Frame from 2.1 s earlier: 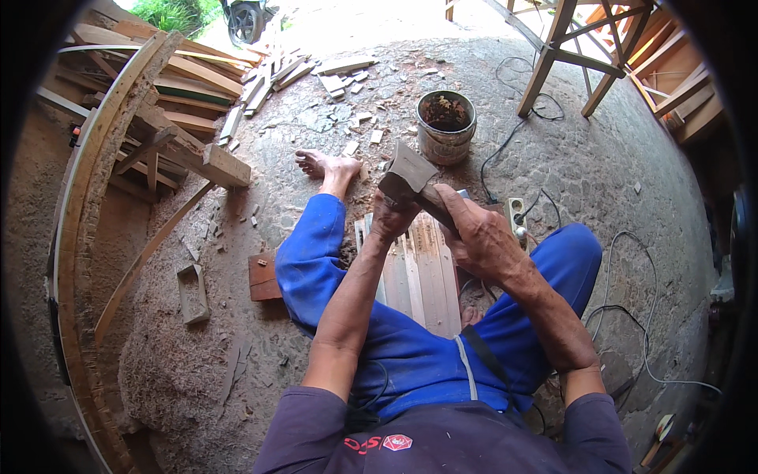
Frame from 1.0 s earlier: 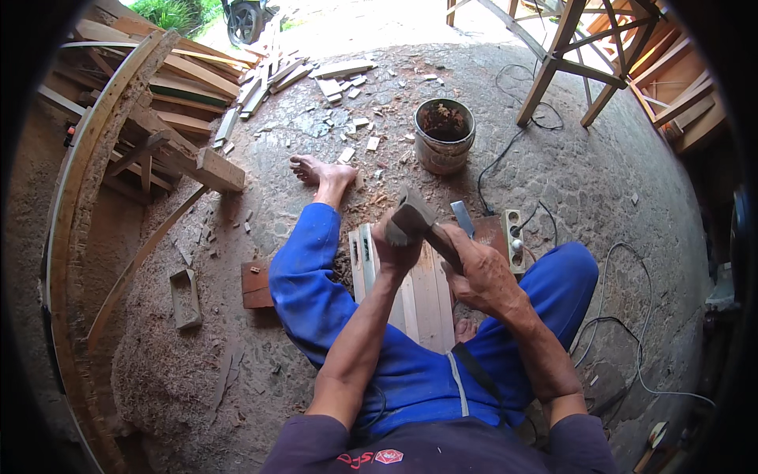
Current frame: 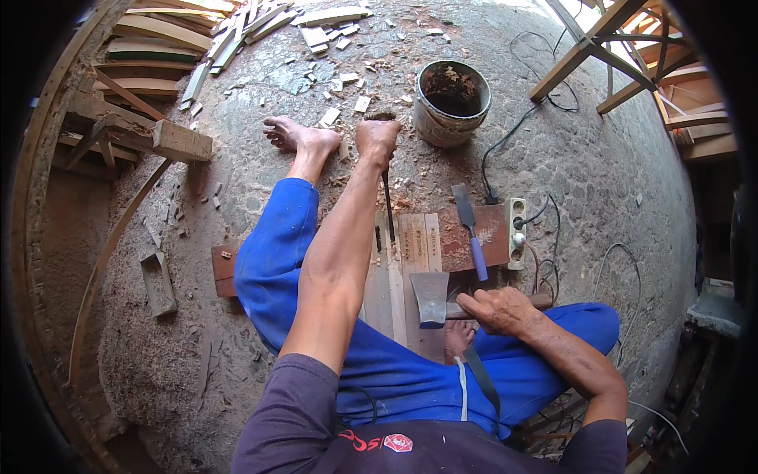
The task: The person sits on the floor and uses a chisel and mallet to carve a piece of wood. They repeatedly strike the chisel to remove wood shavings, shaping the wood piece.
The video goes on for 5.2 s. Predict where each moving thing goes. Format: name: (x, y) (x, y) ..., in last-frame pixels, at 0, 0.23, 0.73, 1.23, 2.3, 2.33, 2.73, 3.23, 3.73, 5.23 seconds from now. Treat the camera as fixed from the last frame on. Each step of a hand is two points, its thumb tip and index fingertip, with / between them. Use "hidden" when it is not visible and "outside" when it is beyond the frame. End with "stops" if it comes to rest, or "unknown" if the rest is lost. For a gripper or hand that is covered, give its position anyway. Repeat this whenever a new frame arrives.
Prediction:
hatchet with wooden handle: (452, 309) (445, 327) (436, 289) (498, 223) (502, 229) (500, 228) (442, 201) (451, 213) hidden (512, 263)
chisel with mushroomed wooden handle: (385, 173) (424, 237) (298, 174) (397, 194) (393, 204) (401, 199) (403, 199) (404, 199) (410, 202) (420, 244)
left hand: (411, 127)/(406, 136) (455, 216)/(433, 210) (373, 176)/(317, 135) (435, 201)/(418, 192) (422, 217)/(412, 211) (432, 215)/(421, 209) (435, 197)/(431, 184) (441, 205)/(434, 196) (436, 211)/(429, 211) (459, 232)/(438, 228)
right hand: (483, 313)/(473, 301) (469, 328)/(465, 316) (460, 286)/(457, 275) (478, 252)/(481, 231) (480, 262)/(485, 233) (480, 265)/(485, 233) (475, 255)/(472, 205) (487, 257)/(489, 212) (623, 254)/(695, 221) (477, 290)/(493, 264)

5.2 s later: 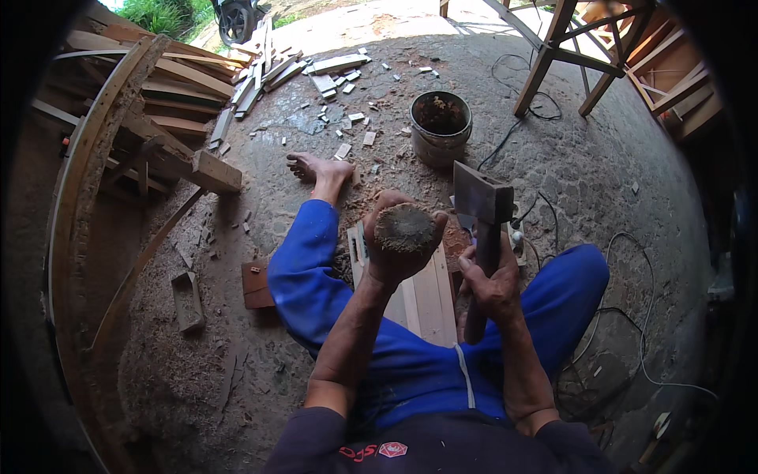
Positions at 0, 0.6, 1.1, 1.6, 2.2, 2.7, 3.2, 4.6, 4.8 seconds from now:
hatchet with wooden handle: (488, 235) (470, 232) (472, 231) (411, 248) (410, 164) (396, 149) (405, 144) (465, 243) (437, 298)
chisel with mushroomed wooden handle: (405, 229) (372, 194) (376, 232) (388, 229) (400, 227) (393, 214) (393, 217) (336, 121) (284, 140)
left hand: (436, 213)/(418, 213) (403, 183)/(383, 178) (401, 213)/(393, 216) (418, 226)/(407, 212) (400, 155)/(395, 158) (396, 148)/(393, 152) (393, 153)/(390, 155) (351, 78)/(343, 80) (272, 105)/(269, 108)
right hand: (463, 262)/(473, 239) (453, 257)/(461, 246) (452, 260)/(470, 234) (445, 255)/(438, 235) (434, 178)/(427, 165) (428, 158)/(422, 149) (438, 166)/(432, 152) (467, 271)/(469, 251) (451, 310)/(456, 297)

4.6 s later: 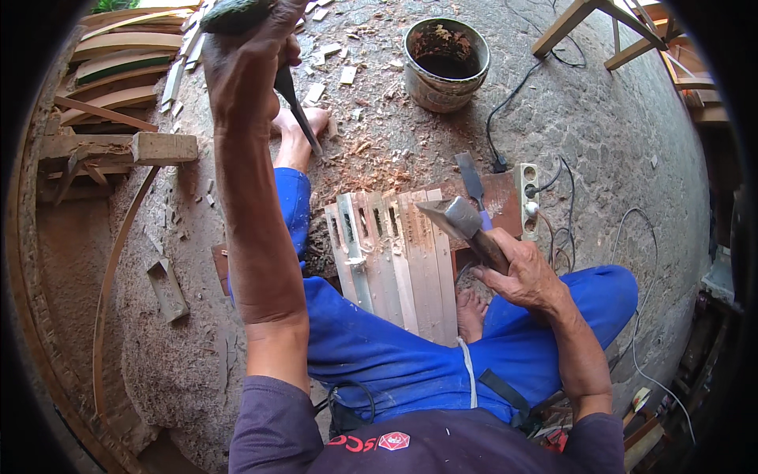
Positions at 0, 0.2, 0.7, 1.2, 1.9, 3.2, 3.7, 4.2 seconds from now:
hatchet with wooden handle: (476, 237) (437, 292) (469, 178) (469, 268) stops
chisel with mushroomed wooden handle: (284, 81) (195, 148) (279, 241) (363, 233) (364, 219) (369, 206) (385, 225) (393, 217)
left hand: (303, 9)/(292, 14) (159, 101)/(162, 101) (291, 213)/(277, 203) (403, 218)/(386, 222) (405, 209)/(393, 221) (418, 191)/(392, 185) (435, 203)/(406, 199) (441, 214)/(416, 204)
right hand: (477, 277)/(481, 248) (454, 311)/(459, 291) (452, 198)/(460, 188) (457, 291)/(459, 273) (452, 284)/(453, 262) (457, 290)/(457, 264) stops

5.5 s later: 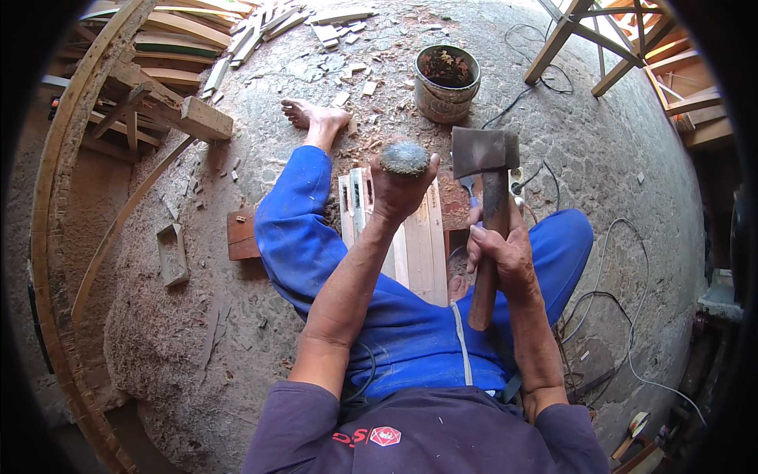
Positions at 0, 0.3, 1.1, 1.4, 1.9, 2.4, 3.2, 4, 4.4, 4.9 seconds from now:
hatchet with wooden handle: (495, 190) (515, 146) (599, 79) (454, 198) (455, 238) (456, 236) (454, 236) (491, 126) (430, 145) (443, 48)
chisel with mushroomed wooden handle: (404, 161) (404, 165) (408, 162) (371, 174) (399, 145) (402, 144) (392, 143) (397, 141) (396, 158) (397, 127)
left hand: (436, 161)/(418, 155) (437, 166)/(418, 156) (436, 160)/(424, 158) (413, 169)/(401, 170) (432, 141)/(412, 141) (434, 143)/(415, 142) (432, 144)/(418, 146) (429, 140)/(413, 136) (423, 139)/(414, 131) (425, 131)/(419, 130)
right hand: (470, 230)/(473, 198) (495, 208)/(532, 125) (514, 159)/(545, 91) (462, 246)/(465, 189) (442, 260)/(445, 242) (444, 260)/(447, 244) (443, 259)/(447, 246) (479, 188)/(496, 125) (468, 183)/(453, 131) (469, 129)/(458, 73)

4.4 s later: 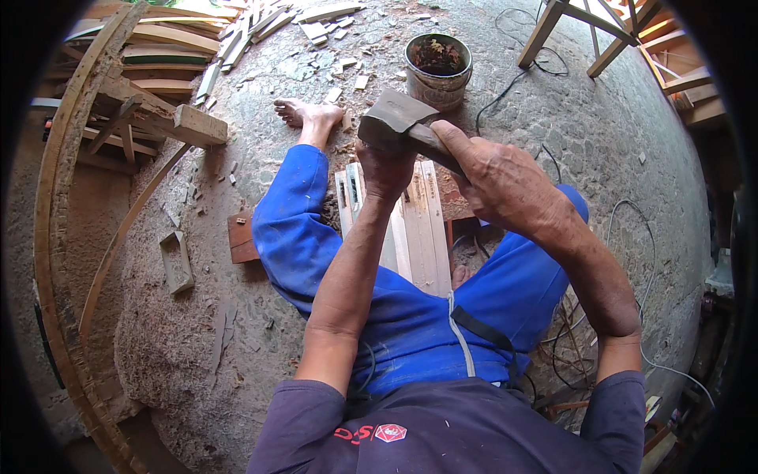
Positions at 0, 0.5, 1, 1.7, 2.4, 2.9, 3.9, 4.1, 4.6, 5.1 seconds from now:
hatchet with wooden handle: (420, 136) (424, 35) (432, 15) (453, 227) (454, 227) (482, 187) (484, 31) (426, 131) (415, 112) (523, 86)
chisel with mushroomed wooden handle: (388, 152) (388, 120) (386, 116) (385, 154) (395, 138) (380, 139) (382, 121) (391, 148) (401, 182) (390, 105)
left hand: (415, 131)/(404, 123) (416, 122)/(410, 122) (414, 117)/(410, 122) (426, 151)/(407, 152) (425, 138)/(411, 142) (417, 138)/(405, 145) (412, 126)/(406, 126) (424, 132)/(414, 116) (418, 117)/(409, 110) (413, 107)/(409, 114)
right hand: (462, 172)/(443, 120) (458, 116)/(442, 60) (459, 92)/(443, 33) (441, 252)/(444, 230) (442, 251)/(445, 234) (465, 224)/(476, 180) (457, 86)/(443, 27) (470, 158)/(444, 116) (459, 125)/(436, 88) outside

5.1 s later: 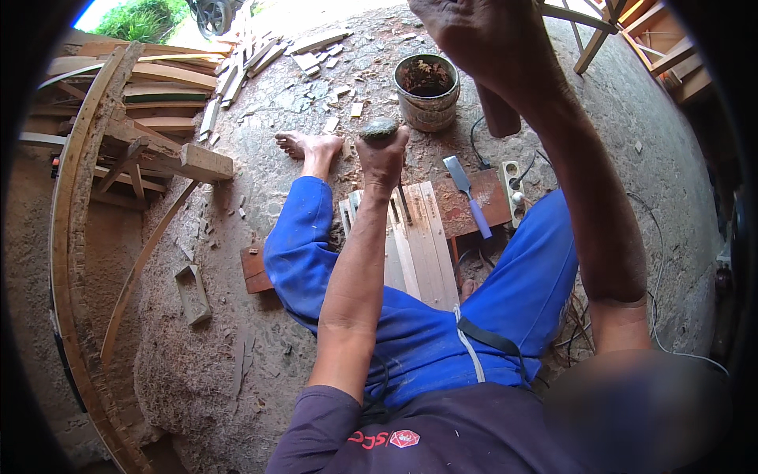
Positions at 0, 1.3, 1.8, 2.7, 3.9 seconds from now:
hatchet with wooden handle: (495, 104) (453, 224) (446, 192) (472, 186) (446, 189)
chisel with mushroomed wooden handle: (381, 134) (410, 289) (342, 203) (408, 181) (405, 195)
left hand: (403, 133)/(400, 140) (443, 317)/(437, 309) (377, 185)/(360, 186) (432, 175)/(419, 178) (424, 185)/(414, 182)
right hand: (419, 28)/(411, 9) (485, 231)/(468, 215) (461, 219)/(463, 201) (463, 218)/(463, 185) (468, 225)/(453, 181)

